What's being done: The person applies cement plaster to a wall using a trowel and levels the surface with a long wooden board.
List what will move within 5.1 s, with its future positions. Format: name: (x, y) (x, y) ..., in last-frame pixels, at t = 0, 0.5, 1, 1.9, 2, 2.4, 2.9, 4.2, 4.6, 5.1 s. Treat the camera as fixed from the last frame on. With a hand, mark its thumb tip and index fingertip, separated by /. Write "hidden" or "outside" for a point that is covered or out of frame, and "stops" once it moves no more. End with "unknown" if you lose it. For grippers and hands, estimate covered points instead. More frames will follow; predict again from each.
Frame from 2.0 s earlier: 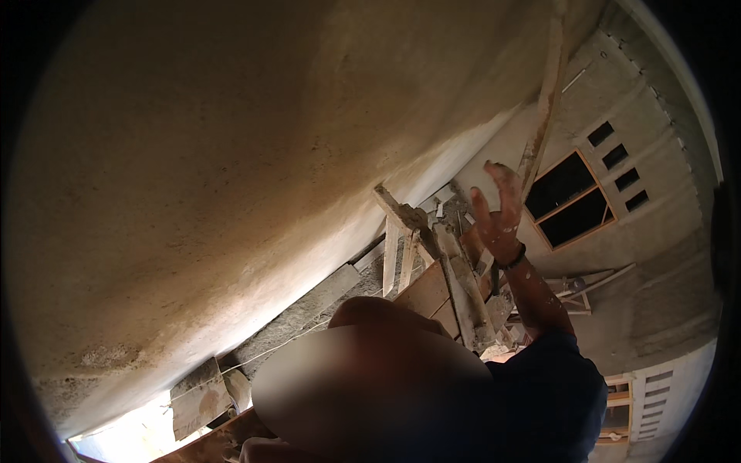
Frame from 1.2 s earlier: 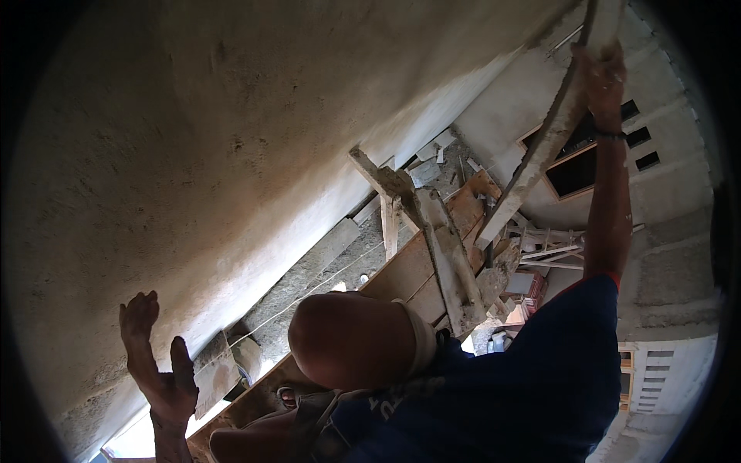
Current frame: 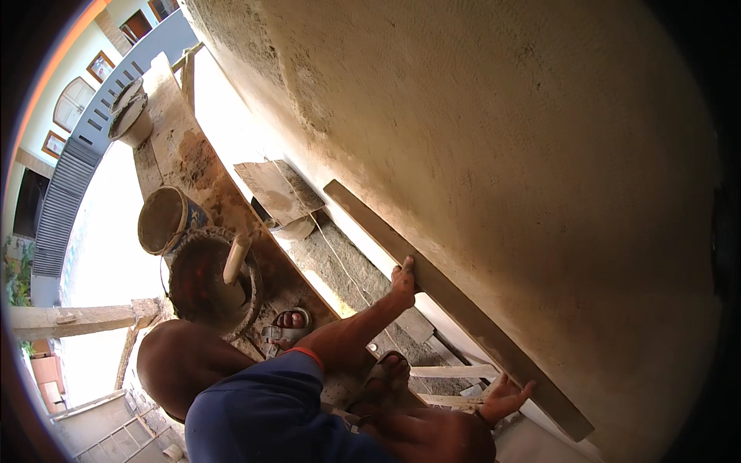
long wooden screed board: (457, 306) (427, 244) (413, 214) (436, 170) (442, 165) (411, 241) (410, 304) (401, 203) (411, 185) (442, 136)
left hand: (410, 254)/(415, 260) (376, 203)/(376, 207) (357, 167)/(357, 177) (392, 130)/(383, 144) (403, 134)/(392, 146) (401, 232)/(389, 223) (398, 277)/(380, 281) (364, 170)/(353, 173) (371, 141)/(368, 158) (422, 128)/(402, 133)
right hand: (533, 383)/(534, 366) (487, 296)/(481, 290) (477, 278)/(471, 271) (537, 305)/(531, 290) (544, 314)/(538, 298) (534, 366)/(536, 340) (500, 367)/(496, 358) (490, 298)/(485, 289) (508, 303)/(505, 291) (541, 325)/(533, 310)

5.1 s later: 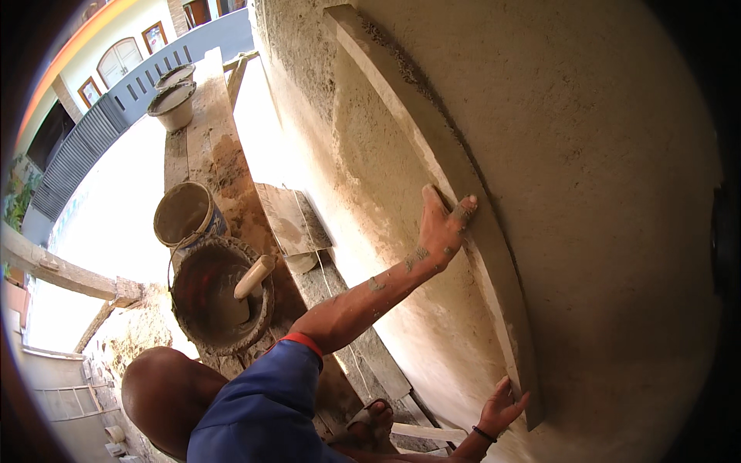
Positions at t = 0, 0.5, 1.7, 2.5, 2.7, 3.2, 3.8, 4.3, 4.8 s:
long wooden screed board: (472, 208) (412, 330) (415, 254) (426, 273) (429, 274) (422, 215) (416, 301) (429, 310) (430, 254)
left hand: (462, 198)/(441, 199) (403, 310)/(384, 305) (405, 223)/(398, 231) (420, 243)/(411, 253) (424, 255)/(416, 258) (392, 158)/(384, 173) (406, 276)/(404, 279) (402, 277)/(401, 283) (391, 195)/(391, 205)
right hand: (528, 393)/(523, 378) (508, 430)/(509, 416) (488, 374)/(490, 365) (494, 389)/(493, 380) (491, 390)/(490, 382) (490, 346)/(486, 335) (485, 390)/(480, 382) (484, 392)/(481, 385) (492, 368)/(492, 357)

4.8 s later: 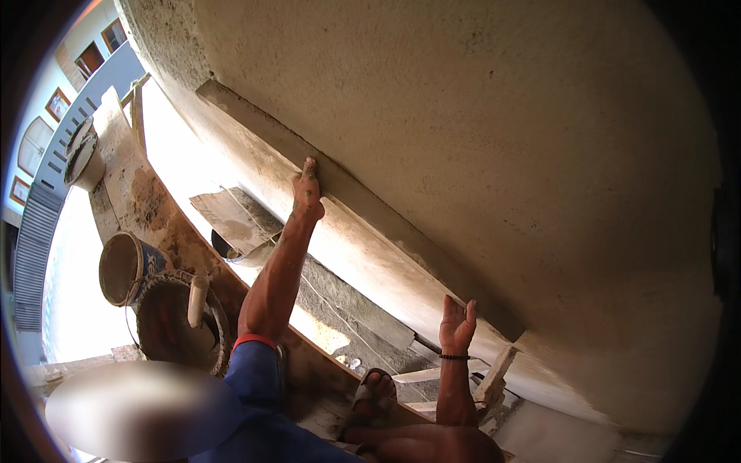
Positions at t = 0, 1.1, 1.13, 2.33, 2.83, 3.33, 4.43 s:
long wooden screed board: (365, 206) (402, 130) (401, 127) hidden hidden hidden hidden
left hand: (304, 160)/(310, 169) (350, 75)/(333, 94) (344, 74)/(326, 93) unknown
right hand: (473, 302)/(470, 290) (557, 316)/(542, 311) (546, 318)/(533, 313) (658, 278)/(688, 255) unknown

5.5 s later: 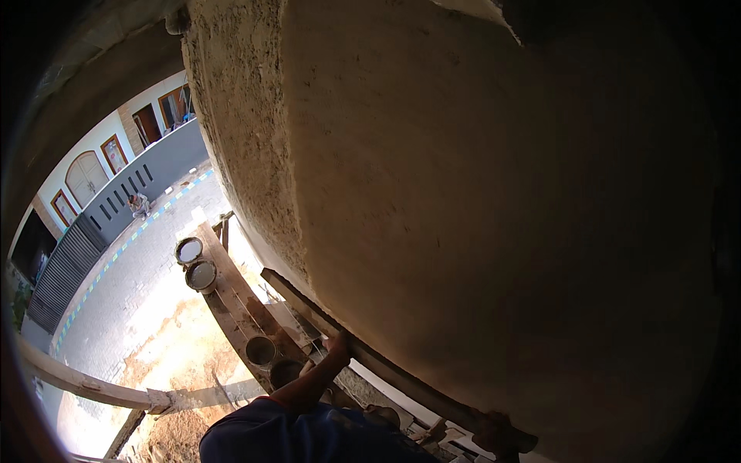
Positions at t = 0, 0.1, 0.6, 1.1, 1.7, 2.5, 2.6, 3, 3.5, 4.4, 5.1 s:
long wooden screed board: (388, 370) (388, 371) (374, 373) (381, 364) (499, 432) (475, 439) (476, 428) (470, 426) (446, 415) (472, 430) (472, 430)
left hand: (345, 330)/(336, 334) (354, 334)/(347, 339) (371, 353)/(352, 359) (405, 406)/(410, 397) (444, 425)/(454, 405) (265, 356)/(265, 354) (258, 362)/(257, 360) (248, 376)/(247, 376) (269, 400)/(267, 401) (289, 406)/(276, 408) (292, 390)/(289, 385)
right hand: (476, 435)/(473, 412) (481, 435)/(477, 412) (397, 401)/(396, 376) (422, 427)/(426, 408) (459, 451)/(475, 447) (423, 446)/(439, 452) (426, 440)/(441, 447) (435, 430)/(448, 439) (417, 430)/(428, 429) (331, 379)/(324, 370) (315, 361)/(314, 358)

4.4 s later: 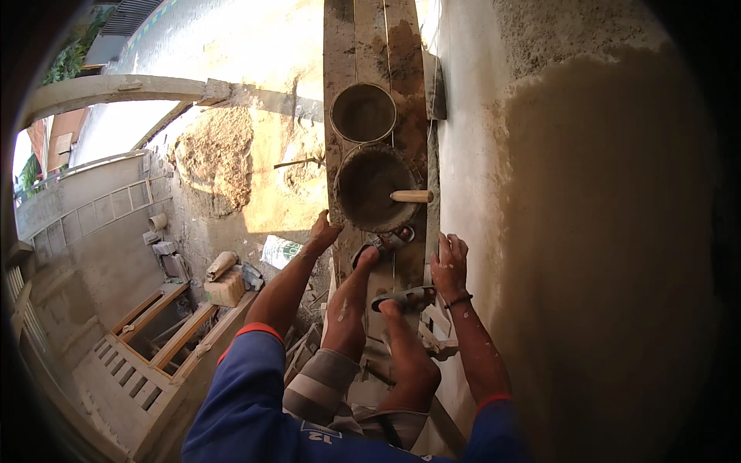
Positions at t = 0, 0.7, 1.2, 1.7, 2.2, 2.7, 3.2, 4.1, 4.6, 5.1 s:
large mortar-crusted black bucket: (376, 189) (401, 204) (446, 232) (544, 277) (648, 374) hidden (617, 389) (404, 352) hidden hidden
wooden-handled trowel: (401, 197) (436, 201) (514, 271) (538, 374) (620, 417) (588, 457) hidden hidden hidden hidden
left hand: (344, 224)/(326, 208) (369, 216)/(370, 201) (385, 245)/(386, 215) (455, 286)/(463, 220) (537, 401)/(575, 258) outside/(604, 343) (356, 433)/(420, 217) (224, 336)/(232, 235) unknown
right hand: (437, 256)/(443, 236) (446, 217)/(447, 208) (519, 299)/(520, 280) (532, 389)/(535, 369) (607, 420)/(619, 397) (560, 451)/(605, 421) unknown

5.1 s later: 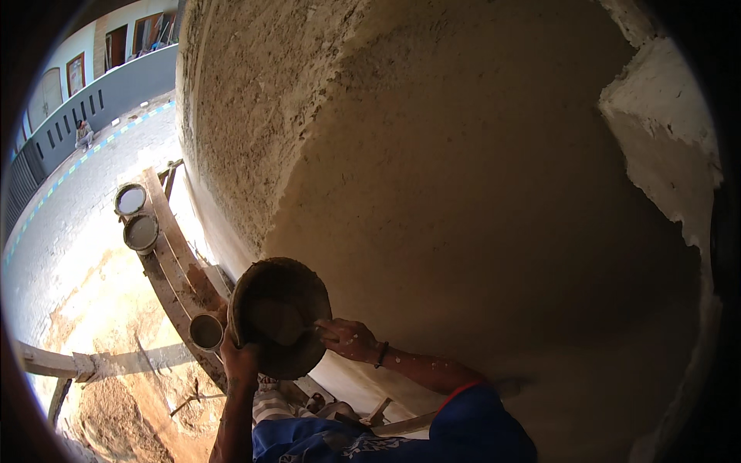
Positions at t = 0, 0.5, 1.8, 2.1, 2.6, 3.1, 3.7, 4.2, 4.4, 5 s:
large mortar-crusted black bucket: (279, 317) (260, 315) (287, 325) (286, 327) (279, 327) (249, 336) (260, 353) (298, 342) (306, 345) (309, 344)
wooden-handled trowel: (292, 324) (334, 206) (329, 326) (317, 349) (308, 315) (368, 170) (362, 308) (316, 325) (327, 348) (341, 352)
left hand: (254, 345)/(246, 320) (236, 342)/(224, 323) (261, 350)/(245, 327) (263, 349)/(246, 327) (253, 358)/(238, 332) (228, 366)/(212, 343) (244, 384)/(226, 361) (276, 368)/(260, 341) (280, 370)/(266, 343) (285, 363)/(270, 340)
right hand: (327, 343)/(321, 323) (424, 243)/(426, 203) (350, 328)/(338, 320) (334, 354)/(321, 341) (350, 336)/(342, 313) (496, 266)/(489, 204) (398, 323)/(397, 299) (341, 340)/(330, 330) (355, 356)/(341, 347) (353, 360)/(346, 349)

